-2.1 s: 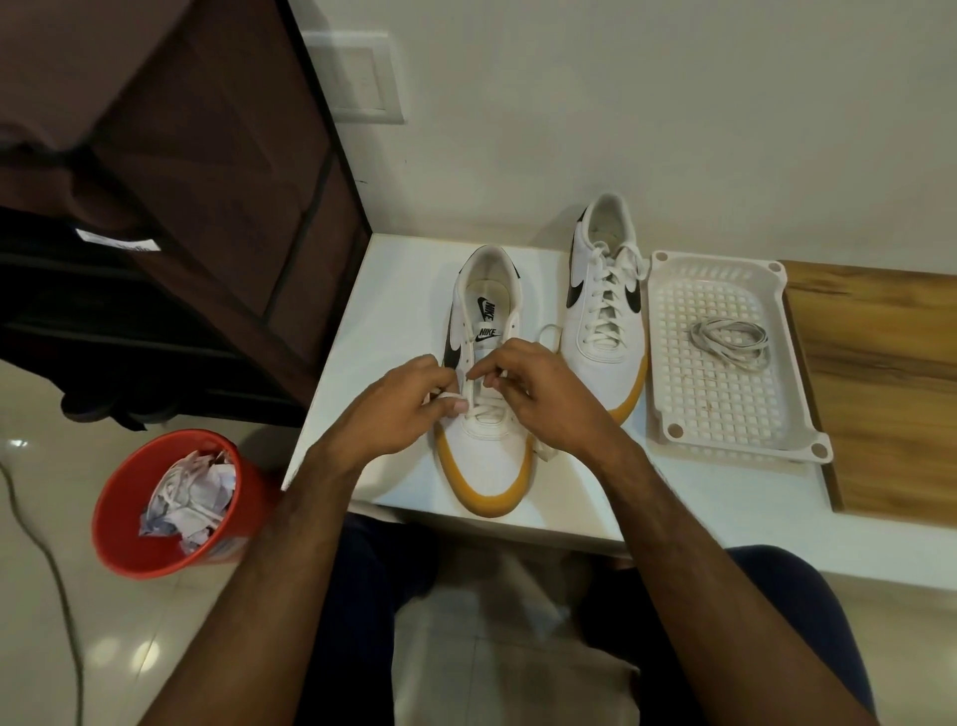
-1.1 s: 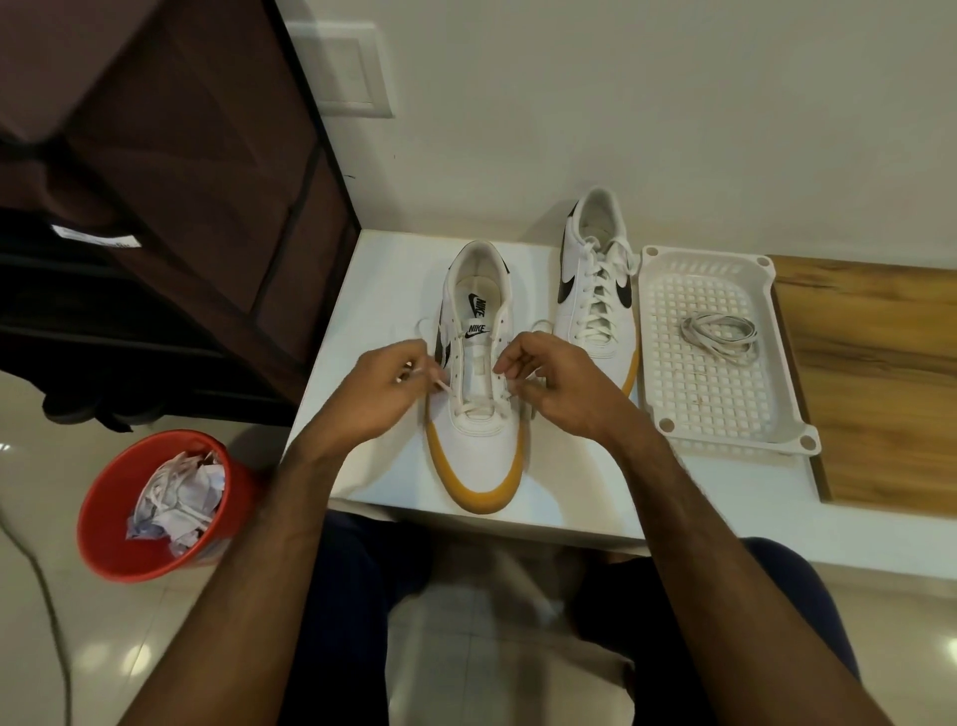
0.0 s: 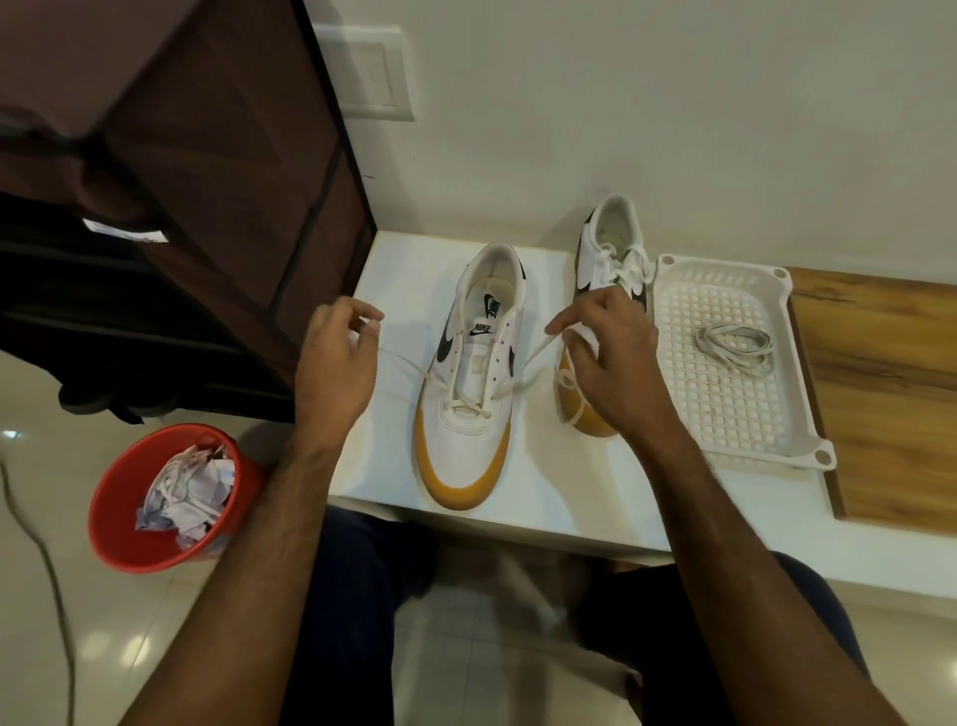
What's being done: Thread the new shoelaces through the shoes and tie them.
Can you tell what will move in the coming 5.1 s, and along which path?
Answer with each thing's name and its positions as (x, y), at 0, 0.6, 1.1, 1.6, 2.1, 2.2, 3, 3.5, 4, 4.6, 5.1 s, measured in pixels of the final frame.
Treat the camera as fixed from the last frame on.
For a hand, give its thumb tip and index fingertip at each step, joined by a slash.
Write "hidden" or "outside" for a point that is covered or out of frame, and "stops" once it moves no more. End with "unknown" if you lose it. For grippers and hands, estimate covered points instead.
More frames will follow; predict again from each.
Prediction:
white shoelace: (470, 406) (466, 401) (473, 402) (481, 410) (469, 407) (465, 406) (456, 401) (459, 403) (457, 409) (465, 414) (474, 386)
left hand: (371, 319)/(378, 316) (460, 400)/(472, 390) (467, 403)/(469, 394) (465, 406)/(463, 400) (444, 375)/(442, 369) (439, 369)/(436, 367) (448, 394)/(443, 387) (426, 397)/(440, 399) (451, 385)/(441, 403) (444, 340)/(436, 347) (429, 342)/(457, 332)
right hand: (570, 336)/(553, 329) (482, 404)/(476, 395) (489, 422)/(489, 403) (497, 423)/(494, 407) (496, 413)/(483, 406) (486, 410)/(479, 407) (467, 405)/(471, 397) (468, 408)/(464, 398) (477, 410)/(461, 403) (504, 373)/(489, 359) (535, 348)/(516, 365)

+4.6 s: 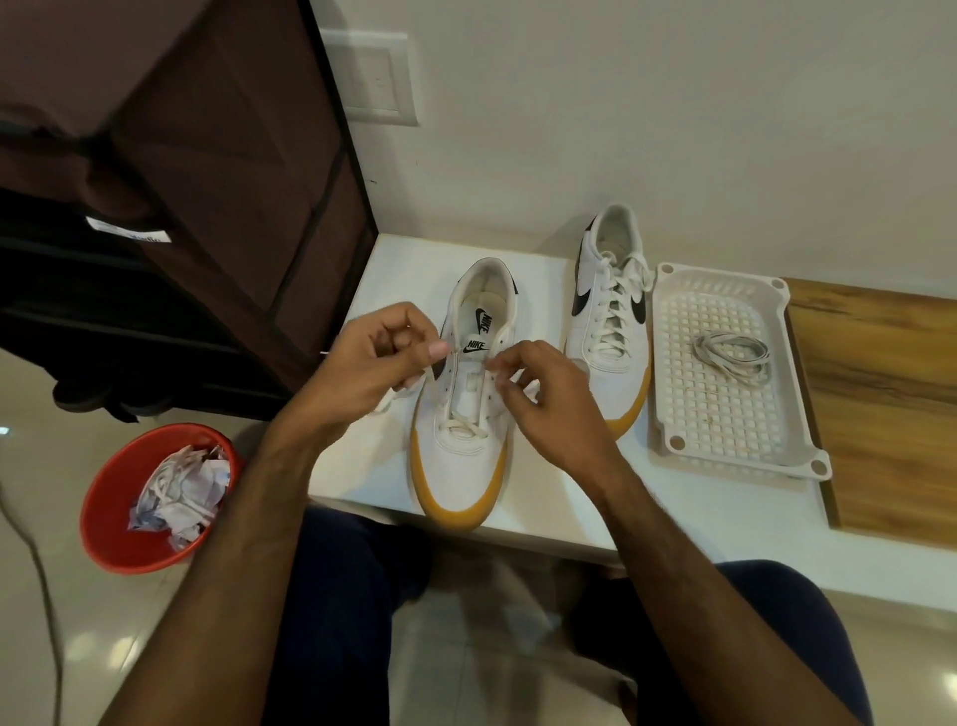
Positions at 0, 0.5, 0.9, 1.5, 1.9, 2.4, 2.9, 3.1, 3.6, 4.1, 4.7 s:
white shoelace: (465, 419) (474, 391) (480, 399) (502, 400) (472, 430) (486, 404) (489, 402) (491, 401) (484, 412) (480, 422) (482, 423)
left hand: (445, 345)/(438, 352) (430, 346)/(458, 337) (444, 365)/(455, 356) (311, 298)/(313, 326) (270, 267)/(283, 259) (461, 354)/(481, 342) (488, 384)/(491, 349) (489, 381)/(490, 352) (475, 369)/(483, 357) (474, 387)/(474, 381) (497, 398)/(498, 390)
right hand: (504, 378)/(489, 365) (535, 355)/(516, 371) (539, 328)/(554, 361) (577, 327)/(604, 360) (497, 443)/(490, 472) (517, 365)/(509, 342) (501, 371)/(502, 353) (507, 365)/(521, 325) (501, 367)/(494, 360) (500, 363)/(516, 369) (510, 375)/(515, 375)

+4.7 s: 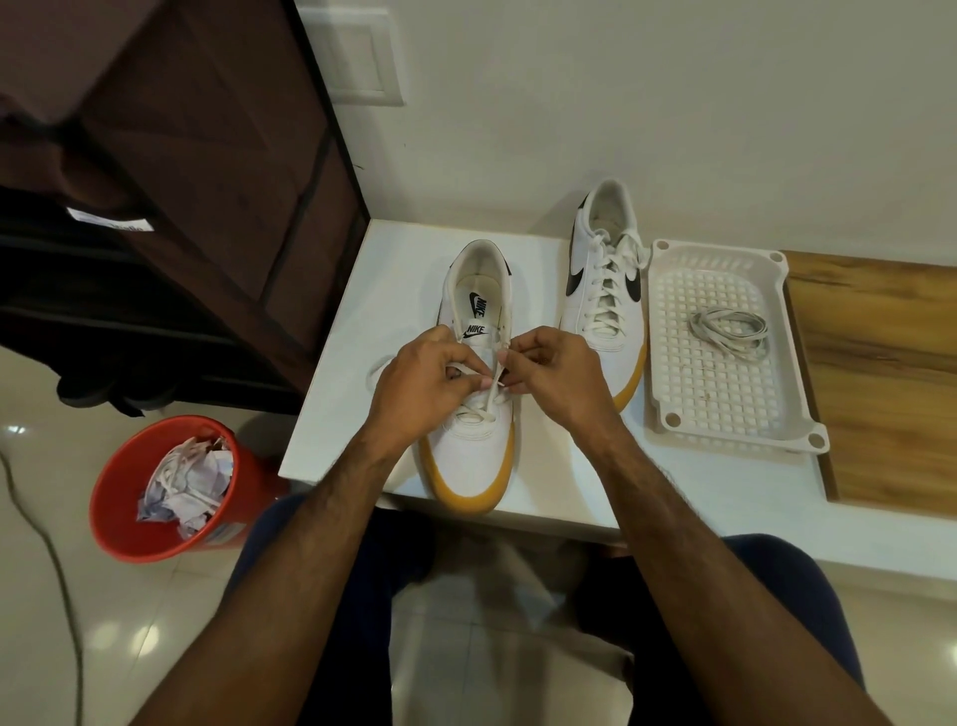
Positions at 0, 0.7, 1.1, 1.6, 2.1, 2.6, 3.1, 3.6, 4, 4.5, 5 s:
white sneaker with yellow sole: (473, 380) (470, 377) (471, 378) (470, 379) (470, 379) (469, 380) (472, 379) (473, 379) (473, 377) (475, 359) (472, 379)
white shoelace: (476, 406) (500, 386) (508, 387) (514, 381) (514, 387) (512, 391) (532, 384) (530, 384) (551, 372) (544, 370) (506, 384)
left hand: (491, 380)/(491, 372) (499, 400)/(494, 328) (464, 346)/(496, 336) (428, 352)/(488, 339) (430, 350)/(487, 337) (441, 351)/(463, 331) (451, 386)/(471, 368) (510, 399)/(492, 364) (516, 409)/(509, 387) (527, 413)/(527, 409) (482, 310)/(480, 299)
right hand: (502, 356)/(508, 357) (526, 364)/(525, 371) (535, 337)/(541, 346) (609, 298)/(611, 315) (517, 347)/(524, 359) (509, 352)/(532, 340) (542, 340)/(540, 359) (542, 333)/(541, 356) (591, 297)/(582, 315) (570, 305)/(575, 267) (533, 312)/(522, 308)

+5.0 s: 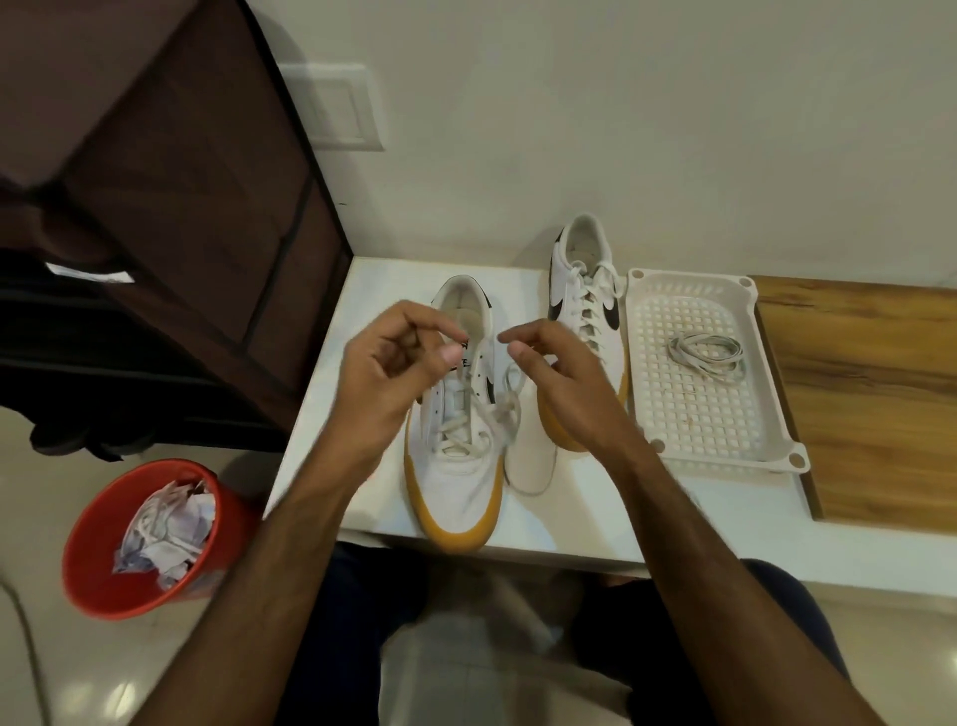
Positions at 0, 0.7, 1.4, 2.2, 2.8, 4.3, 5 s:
white shoelace: (490, 419) (466, 431) (462, 423) (467, 442) (453, 446) stops
left hand: (464, 349)/(461, 339) (357, 374)/(382, 378) (412, 431)/(427, 440) (456, 390)/(428, 391) (426, 392)/(419, 391) (427, 418)/(426, 412) (433, 370)/(438, 360)
right hand: (515, 346)/(504, 342) (557, 341)/(535, 334) (544, 349)/(524, 325) (483, 380)/(470, 380) (455, 395)/(448, 394) (447, 404)/(449, 396) (435, 395)/(435, 407)

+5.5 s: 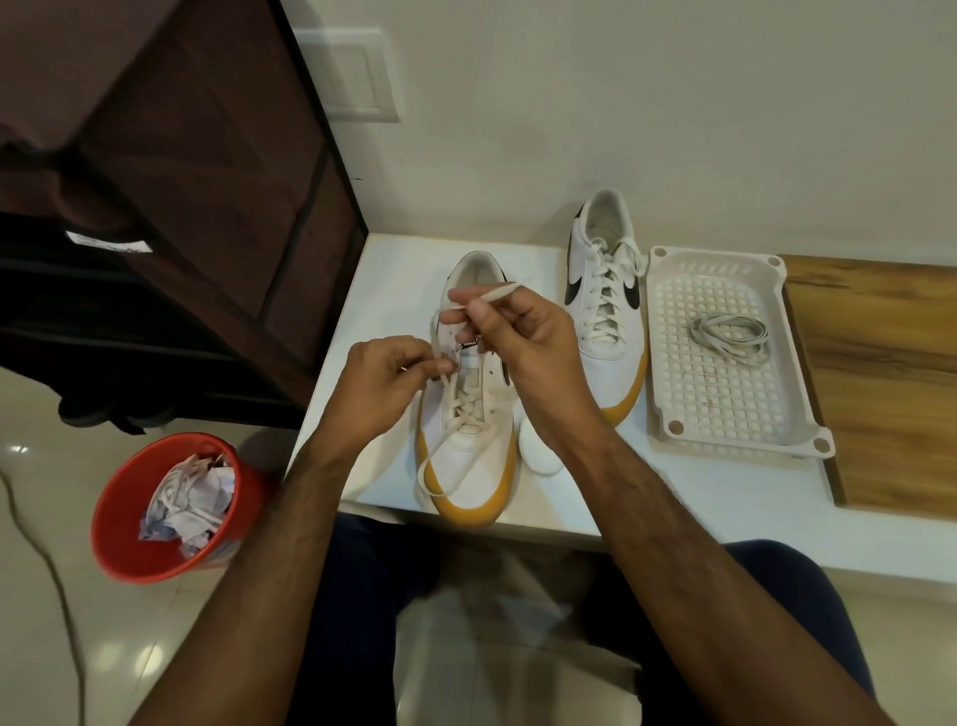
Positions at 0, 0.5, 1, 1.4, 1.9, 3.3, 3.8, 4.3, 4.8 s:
white shoelace: (462, 419) (453, 389) (468, 410) (457, 408) (446, 407) (440, 387) (465, 407) (467, 411) (460, 377)
left hand: (444, 361)/(448, 361) (296, 231)/(322, 240) (458, 390)/(445, 387) (401, 333)/(400, 350) (408, 355)/(383, 328) (309, 234)/(320, 298) (442, 372)/(468, 357) (450, 322)/(474, 317) (323, 196)/(381, 163)
right hand: (477, 309)/(461, 296) (496, 367)/(458, 356) (494, 371)/(458, 359) (496, 371)/(453, 360) (458, 389)/(459, 370) (485, 402)/(479, 370) (475, 422)/(487, 413) (483, 377)/(477, 333) (466, 400)/(471, 411)

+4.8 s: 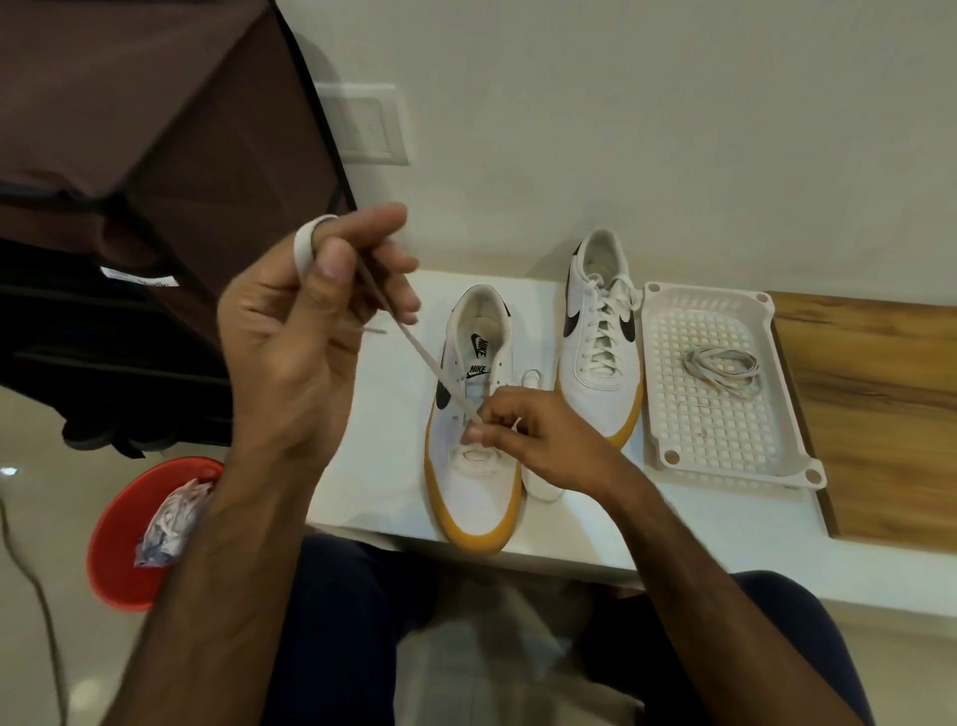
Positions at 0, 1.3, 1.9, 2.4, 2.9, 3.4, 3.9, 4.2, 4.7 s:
white shoelace: (467, 407) (478, 432) (477, 435) (479, 439) (486, 441) (485, 440) (519, 409) (488, 434) (515, 421)
left hand: (352, 247)/(404, 219) (436, 421)/(453, 399) (459, 387)/(470, 374) (468, 401)/(477, 392) (494, 402)/(492, 391) (487, 399)/(483, 375) (504, 415)/(505, 375) (447, 382)/(500, 369) (439, 390)/(503, 363)
right hand: (470, 428)/(474, 439) (532, 372)/(526, 362) (500, 380)/(502, 366) (496, 379)/(510, 393) (513, 388)/(510, 397) (504, 389)/(506, 396) (566, 352)/(548, 361) (509, 393)/(513, 400) (566, 344)/(574, 361)

